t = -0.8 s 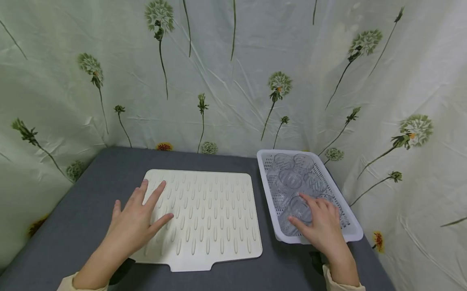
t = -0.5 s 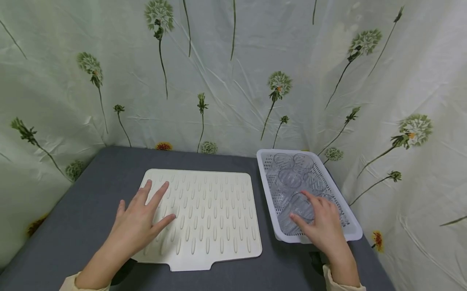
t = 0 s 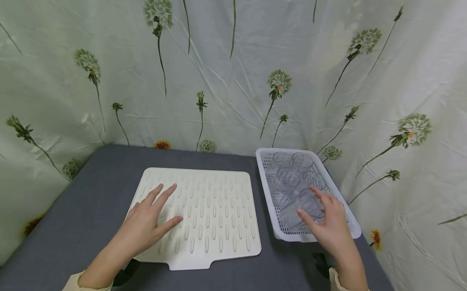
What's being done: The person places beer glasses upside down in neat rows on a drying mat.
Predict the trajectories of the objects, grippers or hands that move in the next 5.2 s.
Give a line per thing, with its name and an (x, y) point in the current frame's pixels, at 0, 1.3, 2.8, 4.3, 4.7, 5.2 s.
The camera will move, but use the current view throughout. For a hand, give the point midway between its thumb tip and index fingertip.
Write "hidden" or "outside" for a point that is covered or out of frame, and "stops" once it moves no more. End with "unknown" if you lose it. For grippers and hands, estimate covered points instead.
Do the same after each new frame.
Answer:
clear beer mug with handle: (301, 209) (281, 203) (228, 215) (221, 216) (220, 216) (211, 208)
left hand: (176, 203) (194, 212) (210, 223) (200, 219) (200, 218) (192, 209)
right hand: (303, 200) (303, 195) (247, 203) (242, 208) (240, 208) (236, 209)

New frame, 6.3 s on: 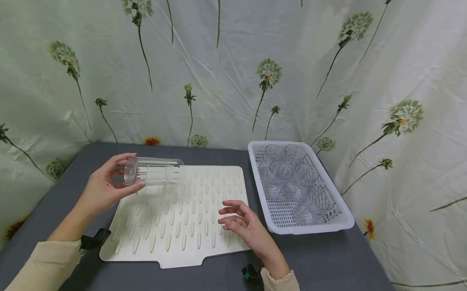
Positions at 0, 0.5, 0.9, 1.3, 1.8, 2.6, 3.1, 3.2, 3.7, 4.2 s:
clear beer mug with handle: (154, 172) (147, 167) (144, 166) (140, 166) (136, 166) (132, 163) (131, 166) (132, 166) (137, 169) (139, 168)
left hand: (136, 171) (130, 165) (127, 163) (124, 162) (123, 160) (122, 155) (122, 156) (124, 156) (131, 158) (134, 155)
right hand: (220, 212) (224, 213) (227, 214) (235, 213) (248, 214) (270, 210) (282, 209) (284, 208) (296, 206) (311, 204)

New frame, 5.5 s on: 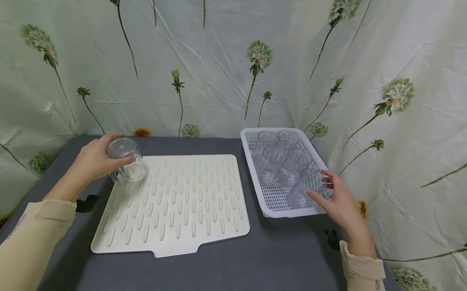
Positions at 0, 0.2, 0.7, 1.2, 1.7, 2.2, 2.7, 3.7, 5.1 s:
left hand: (122, 147) (121, 148) (118, 149) (113, 151) (110, 152) (108, 156) (104, 164) (111, 182) (139, 193)

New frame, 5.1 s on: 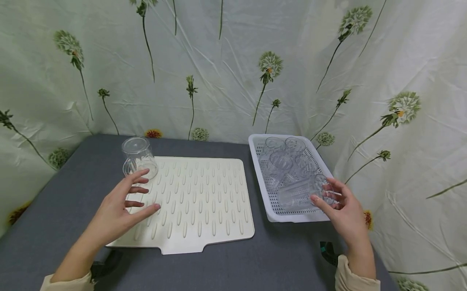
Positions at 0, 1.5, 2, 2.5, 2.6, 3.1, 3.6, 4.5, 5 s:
clear beer mug with handle: (305, 193) (298, 193) (296, 192) (294, 192) (293, 192) (288, 192) (279, 193) (263, 195) (255, 197)
left hand: (152, 189) (175, 198) (180, 200) (185, 202) (185, 202) (189, 204) (194, 205) (198, 208) (199, 208)
right hand: (320, 186) (317, 189) (315, 189) (314, 188) (314, 188) (310, 189) (301, 189) (284, 190) (276, 192)

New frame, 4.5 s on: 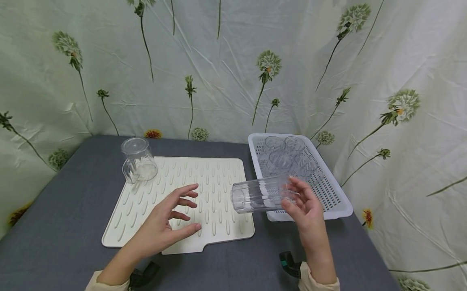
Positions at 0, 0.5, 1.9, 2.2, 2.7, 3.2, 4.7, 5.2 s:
clear beer mug with handle: (263, 195) (255, 196) (224, 208) (223, 207) (220, 206) (219, 205) (206, 181) (200, 171)
left hand: (197, 207) (199, 207) (202, 211) (203, 212) (204, 212) (198, 211) (189, 182) (184, 171)
right hand: (284, 190) (276, 191) (245, 200) (246, 199) (245, 197) (243, 196) stops

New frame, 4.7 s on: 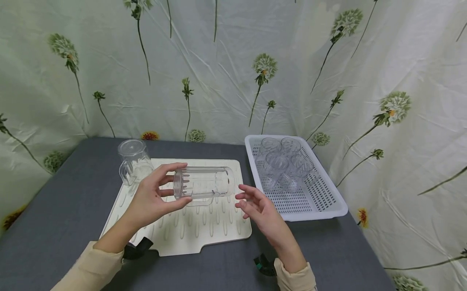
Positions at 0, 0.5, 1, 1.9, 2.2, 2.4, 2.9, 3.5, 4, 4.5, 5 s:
clear beer mug with handle: (204, 182) (198, 172) (194, 167) (190, 162) (191, 160) (191, 158) (188, 157) (185, 159) (183, 158) (181, 158) (179, 160)
left hand: (186, 183) (181, 172) (179, 165) (180, 158) (182, 155) (183, 154) (183, 151) (180, 149) (179, 147) (175, 147) (174, 148)
right hand: (236, 196) (239, 194) (246, 191) (266, 179) (271, 175) (275, 172) (280, 168) (283, 164) (283, 160) (278, 160) (277, 161)

